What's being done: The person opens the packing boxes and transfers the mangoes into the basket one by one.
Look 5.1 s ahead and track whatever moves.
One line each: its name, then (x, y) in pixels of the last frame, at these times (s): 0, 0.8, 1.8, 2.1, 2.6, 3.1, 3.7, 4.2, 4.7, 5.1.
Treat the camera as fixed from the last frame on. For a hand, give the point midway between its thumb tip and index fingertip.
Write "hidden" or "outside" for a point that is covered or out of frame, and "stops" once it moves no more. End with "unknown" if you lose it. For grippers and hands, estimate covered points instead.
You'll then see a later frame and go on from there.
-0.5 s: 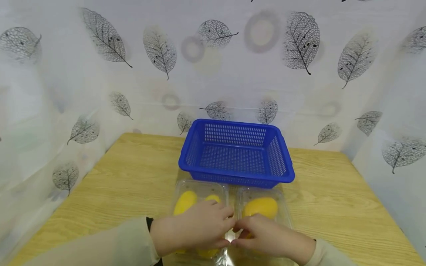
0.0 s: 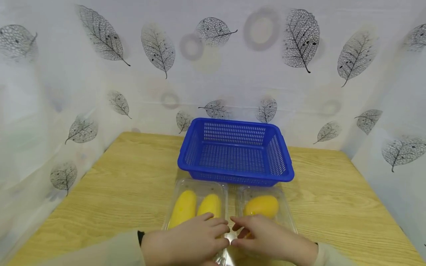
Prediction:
clear plastic clamshell box: (196, 223) (192, 222) (188, 223) (186, 222) (187, 223) (191, 225) (192, 223) (190, 221) stops
long yellow mango: (182, 217) (178, 216) (175, 215) (173, 215) (173, 216) (178, 219) (179, 217) (178, 216) (176, 219) (175, 219)
long yellow mango: (208, 222) (205, 220) (202, 219) (200, 218) (201, 219) (206, 221) (206, 217) (204, 215) (202, 214) (200, 216)
left hand: (224, 258) (218, 252) (214, 250) (212, 249) (213, 250) (215, 255) (212, 256) (206, 263) (202, 264) (195, 264)
right hand: (229, 233) (222, 248) outside (208, 264) (209, 263) outside outside (207, 262) (203, 264) outside

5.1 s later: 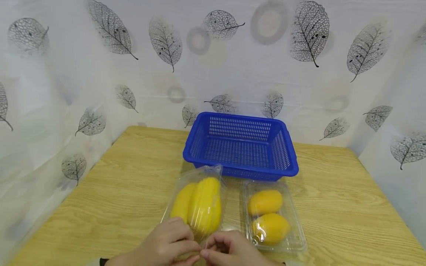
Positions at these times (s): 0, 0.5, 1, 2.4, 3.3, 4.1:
clear plastic clamshell box: (195, 211) (199, 212) (203, 211) stops
long yellow mango: (182, 208) (186, 208) (190, 208) stops
long yellow mango: (206, 207) (210, 206) (213, 204) (215, 205) stops

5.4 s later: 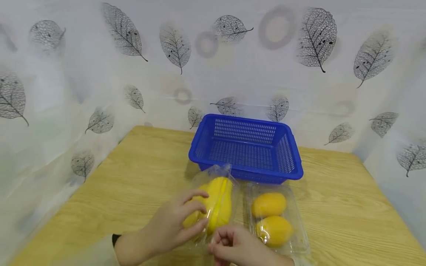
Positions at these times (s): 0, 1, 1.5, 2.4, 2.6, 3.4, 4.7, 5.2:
long yellow mango: (194, 207) (194, 211) (193, 210) (195, 212) (195, 212) (195, 211) (199, 211) (200, 214)
long yellow mango: (219, 205) (220, 208) (219, 208) (221, 210) (221, 210) (221, 210) (224, 210) (226, 214)
left hand: (208, 217) (227, 174) (229, 174) (231, 177) (231, 177) (232, 178) (222, 167) (204, 157)
right hand: (211, 254) (233, 176) (228, 172) (232, 175) (232, 175) (234, 176) (240, 180) (243, 182)

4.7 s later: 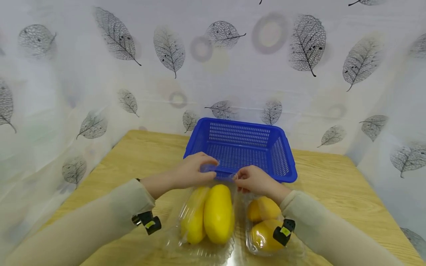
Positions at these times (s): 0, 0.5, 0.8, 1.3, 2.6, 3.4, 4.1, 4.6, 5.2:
long yellow mango: (194, 216) (195, 218) (194, 215) (194, 215) (194, 215) (196, 210) (203, 207) (206, 202) (205, 197)
left hand: (217, 170) (199, 161) (184, 158) (155, 159) unknown
right hand: (235, 183) (238, 185) (238, 186) (237, 193) (246, 196) (266, 204) (265, 203) unknown

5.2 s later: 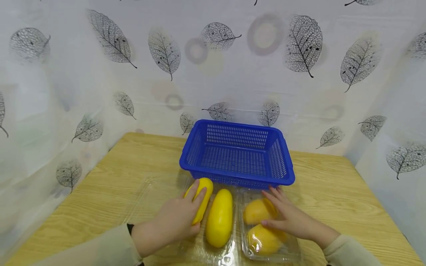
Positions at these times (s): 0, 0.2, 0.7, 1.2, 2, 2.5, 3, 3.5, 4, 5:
long yellow mango: (198, 202) (198, 200) (198, 198) (198, 197) (202, 179) (207, 156) (209, 144) (208, 145) (211, 145) (208, 153)
left hand: (202, 206) (201, 205) (198, 205) (200, 209) (205, 185) (208, 153) (215, 137) (218, 140) (219, 142) (211, 149)

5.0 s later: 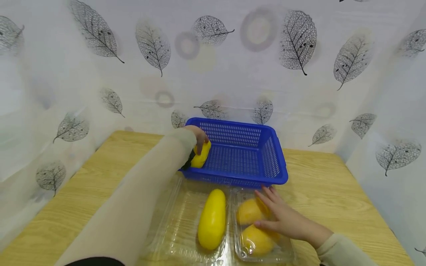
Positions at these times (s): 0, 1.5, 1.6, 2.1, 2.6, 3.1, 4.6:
long yellow mango: (212, 219) (212, 219) (212, 219) (212, 219) (212, 221) (212, 221) (203, 213)
left hand: (204, 148) (213, 148) (215, 152) (216, 181) (218, 204) (218, 208) (215, 202)

